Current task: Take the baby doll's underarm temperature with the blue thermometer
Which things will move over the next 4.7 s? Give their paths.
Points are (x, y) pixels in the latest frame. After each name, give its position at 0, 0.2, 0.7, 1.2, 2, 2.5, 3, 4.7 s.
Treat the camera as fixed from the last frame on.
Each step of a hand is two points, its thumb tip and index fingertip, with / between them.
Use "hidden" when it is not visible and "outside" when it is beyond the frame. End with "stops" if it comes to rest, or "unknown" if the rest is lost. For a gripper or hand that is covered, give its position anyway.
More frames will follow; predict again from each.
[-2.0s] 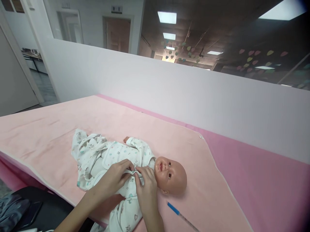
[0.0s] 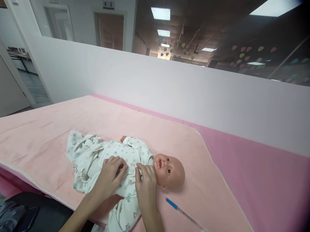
left hand: (126, 166)/(125, 171) (119, 167)/(121, 167) (117, 175)/(120, 167) (114, 171)/(119, 167) (112, 171)/(116, 168) (111, 171)/(114, 166) (111, 171)/(114, 165) (113, 172)/(117, 168)
right hand: (138, 167)/(135, 167) (138, 167)/(135, 165) (131, 172)/(126, 165) (121, 168)/(117, 169) (117, 170)/(116, 169) unknown

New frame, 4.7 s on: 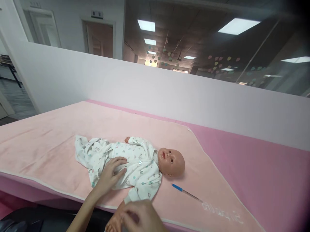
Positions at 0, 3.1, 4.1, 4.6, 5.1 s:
blue-capped thermometer: (187, 193) (196, 140) (195, 151) (193, 150) (190, 195)
left hand: (126, 167)/(128, 164) (145, 154)/(146, 148) unknown
right hand: (130, 186)/(125, 188) (219, 134)/(229, 150) (207, 139)/(220, 154) (206, 138)/(218, 155) (199, 181)/(204, 202)

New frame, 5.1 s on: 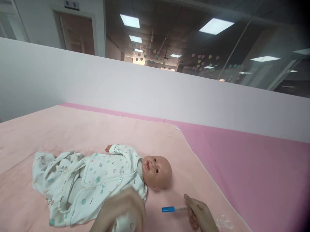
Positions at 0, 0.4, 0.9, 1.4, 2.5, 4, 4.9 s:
blue-capped thermometer: (177, 209) (169, 201) stops
left hand: (135, 194)/(137, 179) (132, 174)/(135, 174) (131, 175)/(134, 175) (130, 174)/(133, 173) (128, 178)/(131, 185) (130, 183)/(138, 179) (119, 184)/(121, 182)
right hand: (186, 190)/(193, 213) (181, 189)/(184, 197) (134, 181)/(132, 182) (133, 180)/(131, 182) (135, 182)/(130, 179) (136, 184)/(132, 181) (137, 187)/(133, 178)

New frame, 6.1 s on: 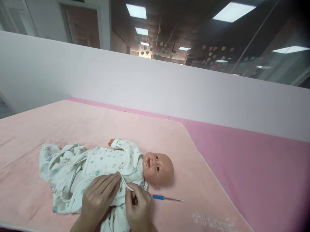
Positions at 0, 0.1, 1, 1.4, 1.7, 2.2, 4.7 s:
blue-capped thermometer: (168, 198) (168, 198) (168, 198) (168, 198) (168, 198) (168, 198) (172, 187)
left hand: (117, 182)/(122, 177) (116, 182)/(122, 176) (119, 180)/(123, 175) (119, 181)/(123, 175) (118, 181)/(122, 175) (107, 184)/(112, 176) (121, 147)/(125, 148)
right hand: (128, 189)/(126, 185) (127, 191)/(127, 185) (130, 188)/(126, 188) (130, 188)/(126, 186) (130, 188)/(126, 185) (135, 188)/(131, 185) (193, 192)/(188, 187)

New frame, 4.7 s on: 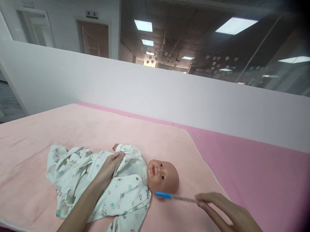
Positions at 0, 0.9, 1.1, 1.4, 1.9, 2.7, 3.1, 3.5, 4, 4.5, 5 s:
white patterned baby onesie: (101, 183) (105, 178) stops
baby doll: (129, 179) (131, 177) (132, 175) stops
left hand: (126, 153)/(129, 154) (122, 150)/(131, 146) (123, 146)/(131, 143) (124, 157)/(130, 152) (123, 159)/(128, 153) stops
right hand: (200, 205)/(194, 199) (149, 162)/(144, 164) (146, 163)/(142, 166) (142, 160)/(139, 164) (139, 165)/(135, 167) (157, 158)/(152, 162) (148, 161)/(145, 165) (148, 165)/(146, 168) (149, 164)/(147, 168) stops

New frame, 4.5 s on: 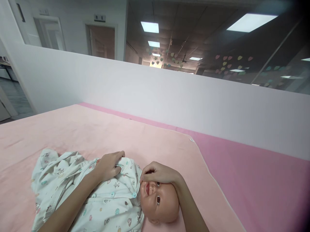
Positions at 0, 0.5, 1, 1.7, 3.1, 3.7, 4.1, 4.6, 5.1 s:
right hand: (144, 179)/(141, 183) (145, 179)/(142, 182) (145, 179)/(142, 182) (145, 178)/(143, 181) (145, 176)/(142, 180) (145, 177)/(143, 180) (144, 178)/(144, 181) (144, 177)/(142, 179) (147, 167)/(144, 173)

